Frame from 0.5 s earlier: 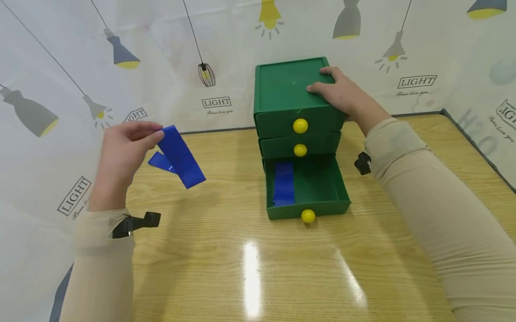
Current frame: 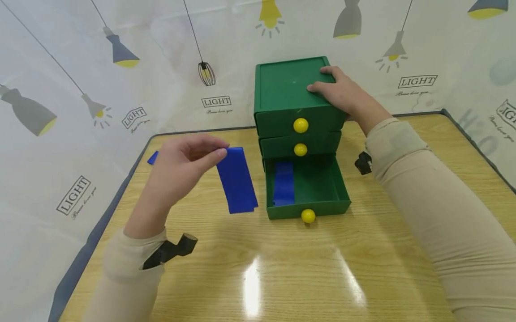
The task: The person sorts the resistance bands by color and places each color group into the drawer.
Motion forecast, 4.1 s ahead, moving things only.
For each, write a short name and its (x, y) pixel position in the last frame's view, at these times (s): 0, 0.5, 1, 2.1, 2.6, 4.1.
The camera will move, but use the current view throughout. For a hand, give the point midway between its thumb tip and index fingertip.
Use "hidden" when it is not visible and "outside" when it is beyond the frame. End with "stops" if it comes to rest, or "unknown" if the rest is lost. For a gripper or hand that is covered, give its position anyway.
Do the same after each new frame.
blue resistance band: (237, 181) (291, 202) (325, 186) (319, 194) (321, 193) (320, 198)
left hand: (230, 150) (291, 177) (322, 168) (312, 170) (316, 169) (317, 174)

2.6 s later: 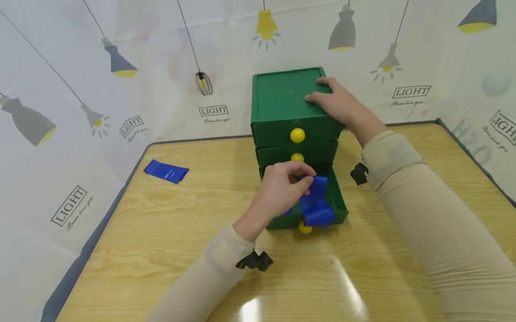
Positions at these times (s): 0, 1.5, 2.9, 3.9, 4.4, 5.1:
left hand: (312, 178) (313, 183) (309, 183) (309, 186) (307, 186) (312, 196)

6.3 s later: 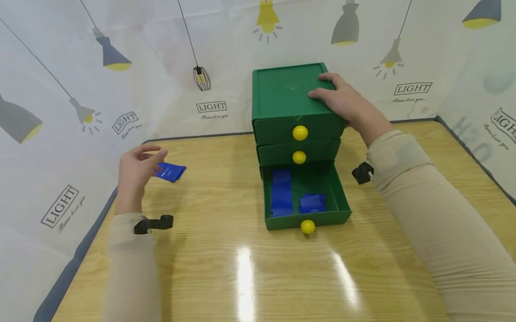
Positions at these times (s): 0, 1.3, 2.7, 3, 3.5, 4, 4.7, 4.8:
blue resistance band: (169, 172) (169, 172) (169, 174) (160, 170) (158, 154) (236, 159) (329, 209) (332, 210)
left hand: (170, 148) (153, 165) (153, 174) (149, 161) (158, 138) (227, 137) (324, 184) (327, 182)

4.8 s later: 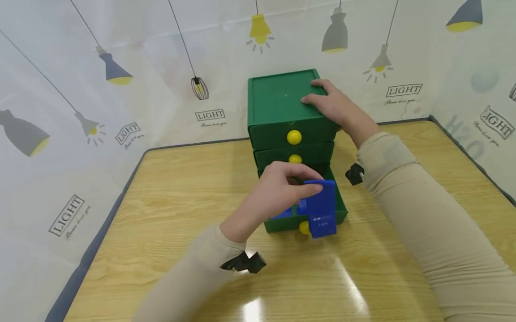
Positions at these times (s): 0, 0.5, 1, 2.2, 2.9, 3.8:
blue resistance band: (322, 208) (309, 191) (304, 189) (305, 187) (301, 184) (301, 184)
left hand: (319, 183) (309, 175) (303, 177) (300, 188) (307, 224) unknown

